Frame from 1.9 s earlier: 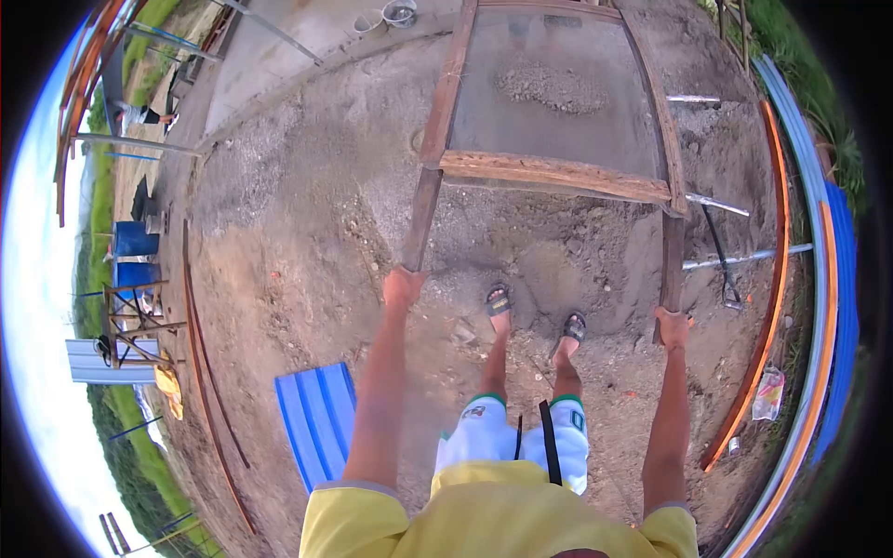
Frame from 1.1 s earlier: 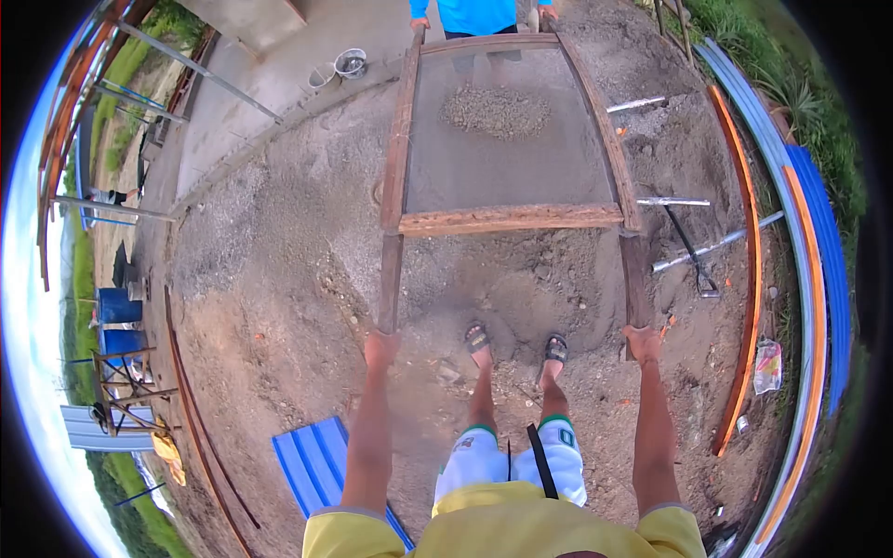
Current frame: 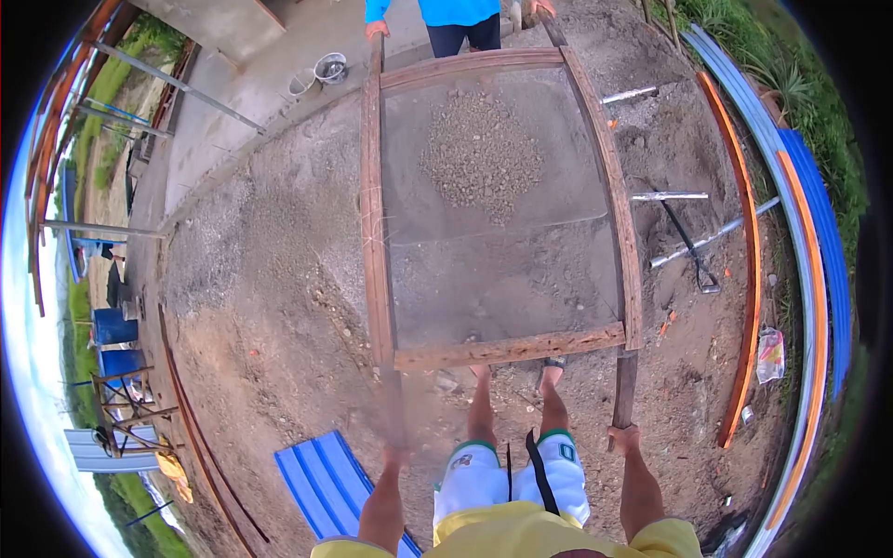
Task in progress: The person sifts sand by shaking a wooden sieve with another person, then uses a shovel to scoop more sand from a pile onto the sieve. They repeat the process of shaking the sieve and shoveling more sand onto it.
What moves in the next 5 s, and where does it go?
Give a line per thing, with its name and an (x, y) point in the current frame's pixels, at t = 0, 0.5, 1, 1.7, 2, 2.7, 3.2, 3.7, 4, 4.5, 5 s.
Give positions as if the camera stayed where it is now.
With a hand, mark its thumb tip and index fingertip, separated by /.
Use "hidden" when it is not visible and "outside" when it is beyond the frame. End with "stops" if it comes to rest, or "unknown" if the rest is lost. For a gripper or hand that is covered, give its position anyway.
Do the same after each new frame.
wooden-framed mesh sieve: (495, 202) (490, 134) (489, 150) (489, 179) (482, 114) (496, 158) (532, 140) (347, 172) (483, 167) stops
left hand: (412, 446)/(402, 443) (391, 376)/(380, 378) (393, 384)/(384, 386) (398, 421)/(388, 425) (376, 349)/(365, 351) (441, 424)/(427, 423) (496, 407)/(481, 403) (238, 417)/(230, 413) (412, 420)/(405, 411) (400, 395)/(381, 392) (409, 363)/(389, 360)
right hand: (609, 426)/(614, 425) (622, 358)/(634, 359) (614, 366)/(623, 367) (610, 400)/(618, 399) (619, 332)/(629, 333) (656, 373)/(663, 370) (719, 363)/(730, 360) (435, 469)/(452, 466) (620, 453)/(639, 444) (612, 382)/(629, 376) (595, 342)/(609, 337)

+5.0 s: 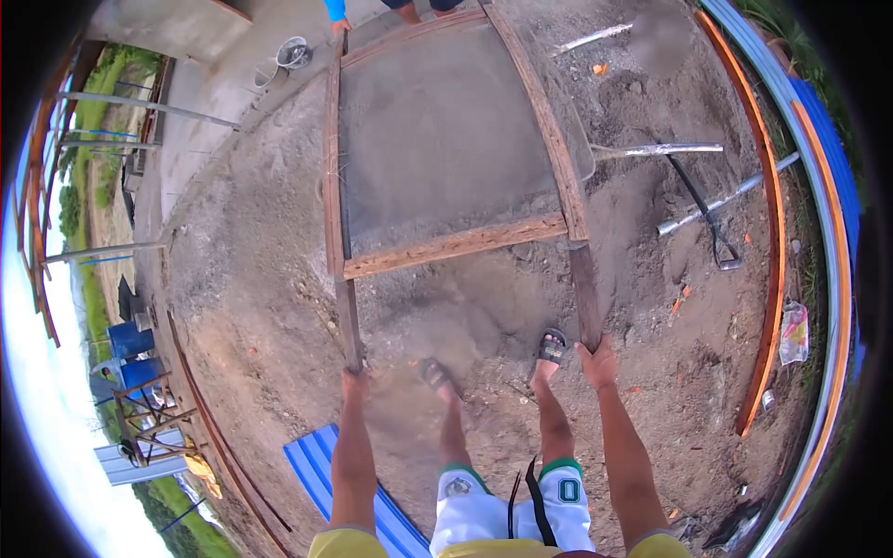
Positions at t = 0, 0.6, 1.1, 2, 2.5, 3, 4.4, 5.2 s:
wooden-framed mesh sieve: (444, 137) (440, 116) stops
left hand: (366, 369)/(348, 366) (450, 448)/(451, 444) (435, 445)/(435, 447) (413, 510)/(422, 499) (526, 531)/(528, 521) (565, 438)/(566, 437) (739, 201)/(729, 207) (681, 175)/(681, 177)
right hand: (578, 345)/(599, 335) (602, 373)/(610, 361) (635, 493)/(635, 492) (669, 494)/(665, 487) (745, 454)/(741, 453) (748, 462)/(744, 457) (760, 267)/(756, 269) (723, 284)/(719, 289)

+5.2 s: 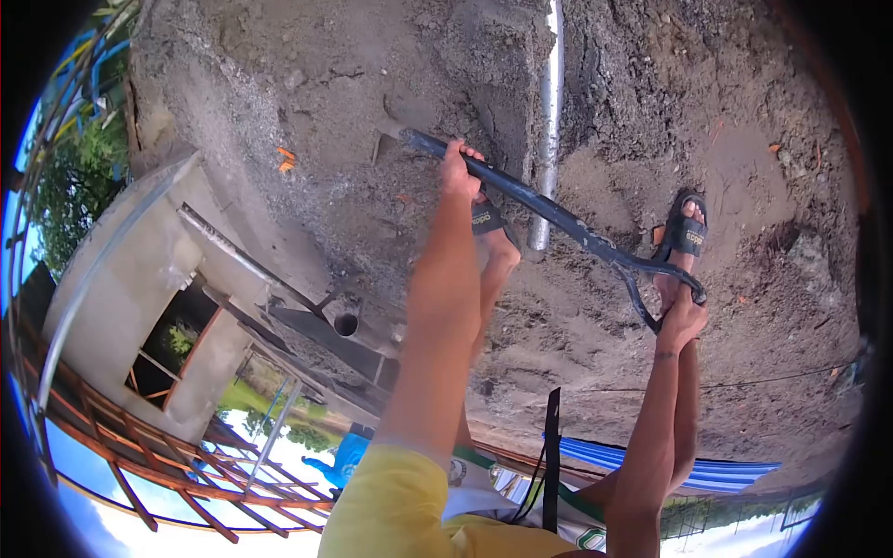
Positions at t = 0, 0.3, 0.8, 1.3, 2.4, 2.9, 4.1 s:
black D-handle shovel: (505, 184) (557, 210) (722, 382) (757, 485) (344, 518) (300, 536) (462, 330)
left hand: (459, 136)/(460, 147) (512, 152)/(514, 164) (735, 326)/(730, 342) (782, 482)/(776, 484) (340, 498)/(346, 502) (280, 515)/(286, 518) (490, 242)/(495, 252)
right hand: (687, 282)/(684, 292) (753, 340)/(741, 356) (765, 503)/(755, 508) outside outside outside outside

